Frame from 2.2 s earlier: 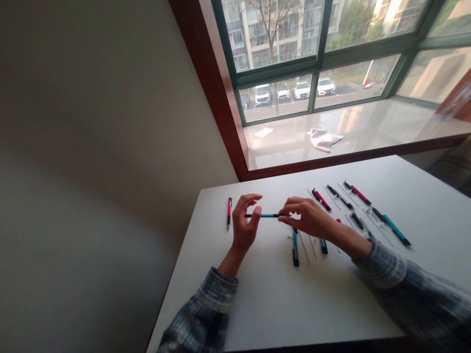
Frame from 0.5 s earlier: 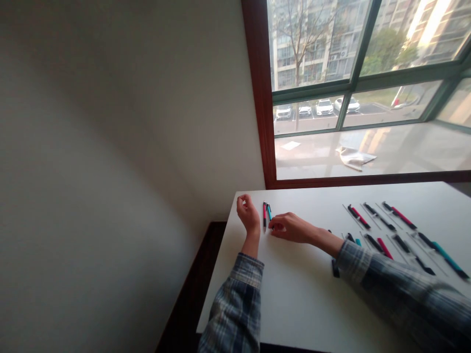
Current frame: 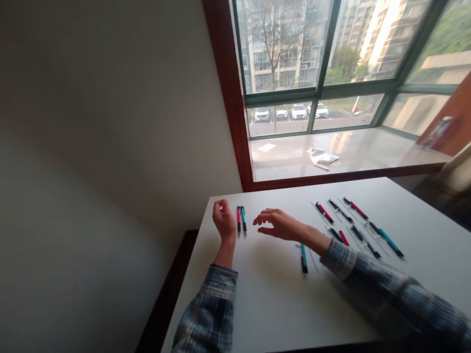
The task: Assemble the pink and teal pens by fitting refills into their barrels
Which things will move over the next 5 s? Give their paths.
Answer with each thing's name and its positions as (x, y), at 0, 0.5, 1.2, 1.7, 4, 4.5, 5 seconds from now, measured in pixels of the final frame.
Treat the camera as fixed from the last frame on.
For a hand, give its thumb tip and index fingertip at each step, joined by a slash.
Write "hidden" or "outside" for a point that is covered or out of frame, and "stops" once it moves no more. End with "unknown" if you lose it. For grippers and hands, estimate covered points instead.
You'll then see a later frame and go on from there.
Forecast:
black pen grip: (319, 208) (319, 208) (319, 208) (319, 208) (321, 202) (294, 216) (289, 219)
left hand: (226, 201)/(229, 205) (250, 201)/(250, 205) stops
right hand: (259, 230)/(254, 226) (335, 216)/(320, 196) (334, 220)/(318, 198) (327, 210)/(315, 198) (324, 208)/(318, 199) (298, 228)/(290, 213) (317, 198)/(316, 198)

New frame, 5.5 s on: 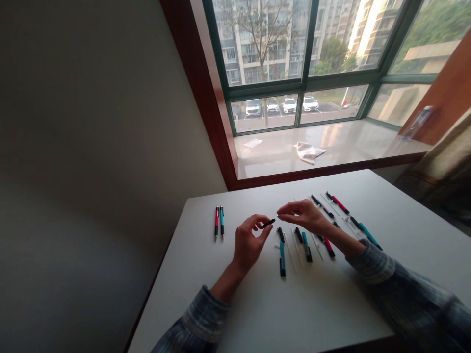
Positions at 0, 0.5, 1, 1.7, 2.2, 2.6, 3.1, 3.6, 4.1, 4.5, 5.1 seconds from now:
pink pen barrel: (311, 208) (311, 208) (311, 208) (311, 208) (310, 210) (309, 211) (274, 229) (271, 224) (267, 225) (269, 227) (275, 225)
black pen grip: (269, 223) (269, 223) (270, 225) (268, 227) (264, 219) (255, 216) (264, 215) (257, 216) (260, 214) (265, 218) (272, 222)
small metal pen tip: (278, 216) (275, 220) (276, 224) (277, 227) hidden hidden hidden hidden hidden hidden hidden
small white clicker piece: hidden hidden hidden (302, 206) (302, 206) (302, 206) (302, 206) (302, 206) (298, 201) (294, 197) (281, 219)
left hand: (273, 225)/(272, 223) (272, 226)/(272, 225) (274, 228)/(274, 225) (275, 230)/(274, 229) (266, 219)/(267, 219) (266, 219)/(263, 214) (271, 223)/(272, 218) (268, 220)/(268, 216) (269, 220)/(268, 214) (273, 223)/(273, 217) (278, 227)/(280, 222)
right hand: (281, 219)/(276, 215) (278, 224)/(275, 221) (277, 227)/(278, 226) (279, 225)/(290, 249) (290, 220)/(288, 217) (314, 220)/(300, 199) (277, 243)/(264, 214) (302, 207)/(301, 205) (298, 202)/(298, 201) (296, 198)/(289, 196) (282, 223)/(281, 219)

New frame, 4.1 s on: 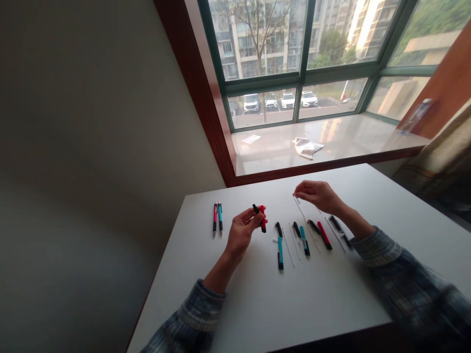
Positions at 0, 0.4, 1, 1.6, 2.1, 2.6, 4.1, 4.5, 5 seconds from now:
pink pen barrel: (263, 219) (265, 221) (271, 219) (272, 219) (266, 215) (267, 214) (262, 216) (262, 223) (268, 228)
black pen grip: (256, 209) (262, 213) (268, 217) (270, 219) (264, 214) (263, 213) (253, 208) (258, 210) (268, 217)
thin pen refill: (300, 209) (300, 209) hidden hidden (300, 207) (282, 197) (255, 198) (264, 201) (278, 209)
small white clicker piece: (295, 195) (291, 191) (277, 213) (277, 214) hidden hidden hidden hidden hidden
small pen spring: hidden hidden hidden hidden hidden hidden (299, 200) (297, 201) (284, 198)
left hand: (265, 214)/(265, 208) (270, 217)/(270, 211) (275, 221)/(277, 216) (276, 222)/(278, 217) (270, 219)/(271, 213) (271, 218)/(271, 213) (263, 214)/(262, 208) (267, 216)/(266, 212) (277, 223)/(276, 220)
right hand: (295, 196)/(295, 195) (293, 192)/(285, 190) (279, 217)/(277, 213) (278, 219)/(275, 218) (295, 201)/(300, 203) (288, 203)/(287, 203) (301, 194)/(301, 196) (295, 200)/(296, 202) (288, 198)/(286, 194)

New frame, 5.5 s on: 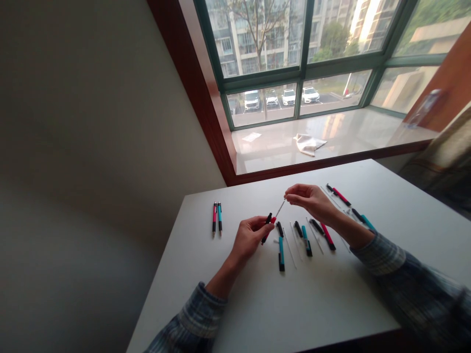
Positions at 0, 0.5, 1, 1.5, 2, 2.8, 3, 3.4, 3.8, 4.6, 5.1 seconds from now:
pink pen barrel: (269, 229) (269, 229) (269, 233) (262, 221) (252, 217) (257, 219) (258, 220) stops
black pen grip: (269, 218) (269, 218) (272, 220) (301, 183) (286, 196) (273, 210) (274, 211) (275, 212) (275, 214) (274, 217) (273, 218)
thin pen refill: (280, 209) (279, 211) (277, 210) (275, 209) (268, 206) hidden hidden hidden hidden hidden hidden
small metal pen tip: hidden hidden hidden hidden hidden (279, 206) (280, 208) (282, 209) (281, 211) (279, 215) (279, 216)
left hand: (278, 223)/(278, 220) (278, 224)/(277, 221) (281, 225)/(280, 222) (270, 219)/(270, 216) (259, 214)/(261, 211) (266, 218)/(268, 215) (268, 219)/(269, 216) (268, 221)/(270, 218) (268, 221)/(271, 218) stops
right hand: (287, 199)/(285, 196) (285, 202)/(283, 200) (276, 220)/(273, 215) (301, 181)/(292, 180) (290, 197)/(288, 193) (281, 211)/(276, 206) (281, 211)/(280, 211) (282, 214)/(282, 211) (280, 215)/(282, 214) (278, 215)/(280, 216) (278, 219)/(280, 218)

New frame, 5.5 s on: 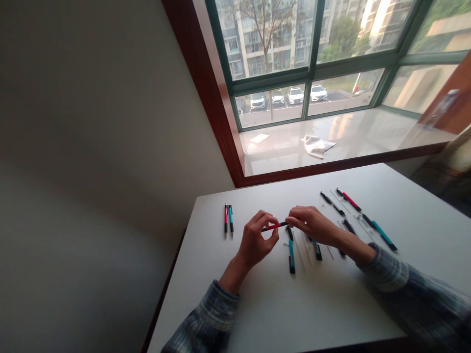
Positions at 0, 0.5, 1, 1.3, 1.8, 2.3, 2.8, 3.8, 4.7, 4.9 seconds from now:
pink pen barrel: (272, 227) (256, 240) (244, 235) (243, 217) (233, 214) (236, 211) stops
black pen grip: (283, 224) (268, 247) (256, 245) (249, 228) (235, 224) stops
black pen grip: (325, 197) (325, 197) (325, 197) (325, 197) (325, 197) (325, 197) (325, 197) (279, 210) (280, 214) (281, 215)
left hand: (277, 228)/(280, 228) (245, 214)/(249, 212) (230, 217)/(238, 211) (211, 214)/(214, 212) (224, 217)/(223, 211) (230, 214)/(232, 209) (237, 212)/(238, 210) (293, 210)/(287, 206) (290, 212)/(288, 209) (291, 213)/(289, 210)
right hand: (286, 219)/(292, 228) (268, 254)/(274, 256) (261, 246)/(259, 248) (250, 227)/(250, 222) (236, 229)/(238, 224) (320, 197)/(309, 186) (331, 200)/(320, 186) (300, 208)/(295, 196) (298, 204)/(294, 203) (297, 206)/(293, 205)

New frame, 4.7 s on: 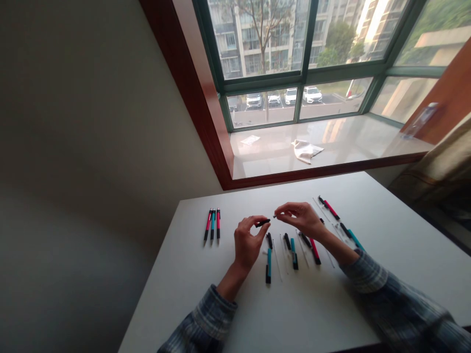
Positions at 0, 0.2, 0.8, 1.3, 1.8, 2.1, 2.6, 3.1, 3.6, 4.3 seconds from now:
black pen grip: (263, 223) (264, 223) (265, 225) (266, 226) (263, 221) (256, 212) (255, 211) (267, 217) (266, 215) (273, 216)
grey pen barrel: (319, 218) (319, 218) (319, 218) (319, 218) (319, 218) (316, 213) (310, 204) (276, 221) stops
left hand: (269, 224)/(268, 220) (271, 225)/(269, 221) (273, 227)/(272, 223) (274, 227)/(273, 225) (272, 224)/(268, 221) (262, 216)/(262, 214) (263, 216)/(262, 213) (276, 225)/(277, 222) stops
right hand: (277, 217)/(274, 215) (276, 219)/(273, 217) (274, 222)/(275, 224) (273, 225)/(276, 230) (271, 230)/(272, 230) (298, 212)/(294, 203) (308, 205)/(307, 201) (276, 225)/(276, 219) (306, 210)/(304, 207) (305, 206)/(303, 203)

